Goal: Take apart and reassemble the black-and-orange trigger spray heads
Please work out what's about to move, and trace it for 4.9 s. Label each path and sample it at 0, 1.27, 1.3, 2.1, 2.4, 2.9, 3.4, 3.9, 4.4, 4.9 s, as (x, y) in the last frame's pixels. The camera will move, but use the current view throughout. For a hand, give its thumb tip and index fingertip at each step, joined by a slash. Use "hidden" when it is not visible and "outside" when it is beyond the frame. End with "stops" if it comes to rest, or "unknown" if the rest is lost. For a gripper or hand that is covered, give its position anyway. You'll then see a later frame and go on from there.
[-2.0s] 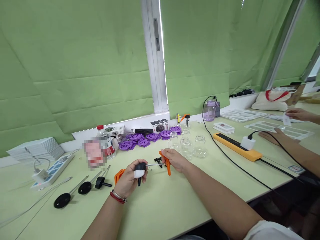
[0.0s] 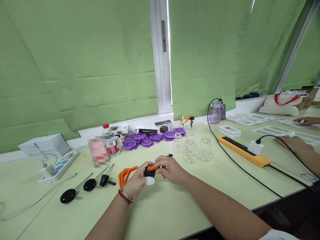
black spray head body with metal rod: (150, 173) (133, 165) (133, 165) (132, 165) (132, 165) (136, 166) (137, 167) (140, 168) (145, 170) (154, 177)
orange trigger lever: (157, 169) (140, 158) (140, 158) (139, 159) (139, 159) (143, 160) (144, 162) (148, 164) (152, 166) (155, 171)
thin silver screw: hidden hidden hidden hidden (147, 174) (139, 192) (141, 195) (146, 185) (150, 175) (154, 165)
left hand: (155, 180)/(157, 167) (133, 158)/(136, 159) (133, 158)/(136, 160) (133, 159)/(134, 161) (132, 159)/(134, 161) (136, 159)/(138, 161) (138, 160)/(141, 161) (141, 161)/(146, 159) (145, 162)/(151, 160) (154, 166)/(155, 171)
right hand: (157, 170)/(152, 170) (161, 165)/(157, 164) (159, 167)/(155, 167) (153, 183)/(147, 180) (155, 188)/(151, 189) (148, 204)/(150, 207) (145, 213)/(148, 217) (146, 215)/(148, 219) (144, 203)/(143, 207) (155, 160)/(153, 159)

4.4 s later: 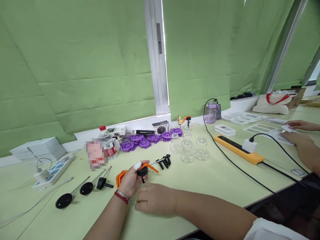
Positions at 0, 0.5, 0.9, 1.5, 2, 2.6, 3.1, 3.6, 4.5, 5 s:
black spray head body with metal rod: (142, 171) (152, 177) (151, 177) (151, 177) (148, 177) (151, 183) (147, 176) (143, 170) (136, 167) (136, 167)
orange trigger lever: (150, 167) (153, 172) (152, 172) (152, 171) hidden hidden hidden (146, 161) (138, 157) (138, 156)
thin silver screw: (147, 176) (151, 166) (150, 166) (151, 167) hidden hidden hidden hidden hidden hidden
black plastic nozzle tube: (169, 159) hidden hidden hidden hidden hidden hidden (168, 155) (153, 167) (153, 168)
left hand: (143, 164)/(148, 161) (152, 167)/(153, 172) (152, 167)/(153, 171) (151, 166)/(157, 171) (147, 164)/(153, 172) (152, 175)/(155, 177) (156, 181)/(156, 181) (148, 166)/(148, 166) (140, 161)/(140, 162) (141, 161)/(140, 161)
right hand: (143, 205)/(141, 208) (152, 161)/(150, 160) (152, 161)/(150, 160) (152, 162)/(151, 161) (148, 173)/(146, 172) (149, 180)/(144, 174) (149, 191)/(143, 177) (169, 156)/(168, 153) (157, 169)/(151, 165) (157, 171)/(150, 168)

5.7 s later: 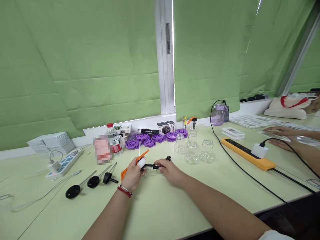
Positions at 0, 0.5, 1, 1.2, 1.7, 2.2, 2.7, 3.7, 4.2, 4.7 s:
black spray head body with metal rod: (141, 165) (142, 164) (144, 164) (144, 165) (144, 165) (144, 165) (144, 166) (150, 157) stops
orange trigger lever: (143, 154) (145, 155) (147, 156) (147, 156) (148, 157) (148, 157) (149, 158) hidden hidden hidden
black plastic nozzle tube: (157, 167) (158, 170) (157, 170) (158, 169) (157, 169) (157, 170) (155, 171) (160, 173) (160, 177) (160, 177)
left hand: (146, 159)/(145, 159) (147, 160)/(147, 159) (150, 164)/(148, 159) (153, 171)/(149, 159) (152, 171)/(149, 161) (152, 172)/(149, 160) (152, 172)/(147, 157) (162, 178)/(148, 149) (161, 179)/(150, 149) (164, 181)/(150, 150)

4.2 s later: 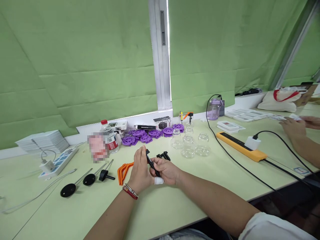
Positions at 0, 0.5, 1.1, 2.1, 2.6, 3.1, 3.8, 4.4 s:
black spray head body with metal rod: (146, 152) (146, 152) (148, 155) (141, 160) (146, 178) (148, 180) (149, 182) (149, 183)
black plastic nozzle tube: (157, 172) (156, 173) (155, 174) (146, 172) (144, 174) (146, 175) (147, 178) (147, 178)
left hand: (158, 174)/(145, 146) (160, 176)/(146, 146) (159, 178)/(148, 147) (149, 177)/(143, 147) (142, 171)/(152, 160) (147, 170)/(154, 164) (150, 173)/(158, 166) (149, 172)/(157, 166)
right hand: (152, 164)/(148, 163) (151, 162)/(148, 165) (152, 163)/(148, 166) (154, 166)/(154, 171) (154, 163)/(153, 164) (153, 164)/(153, 163) (149, 178)/(149, 175) (149, 179)/(147, 176)

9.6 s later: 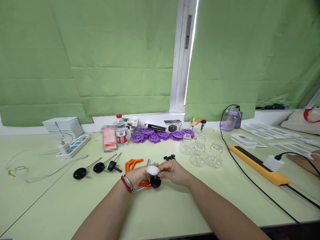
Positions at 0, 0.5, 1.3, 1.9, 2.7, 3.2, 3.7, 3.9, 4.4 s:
left hand: (159, 170)/(166, 169) (159, 169)/(165, 168) (159, 170)/(165, 169) (157, 170)/(158, 173) (158, 170)/(157, 173) (157, 169)/(157, 172) (157, 167)/(162, 169) (157, 166)/(162, 170) (157, 165)/(164, 168)

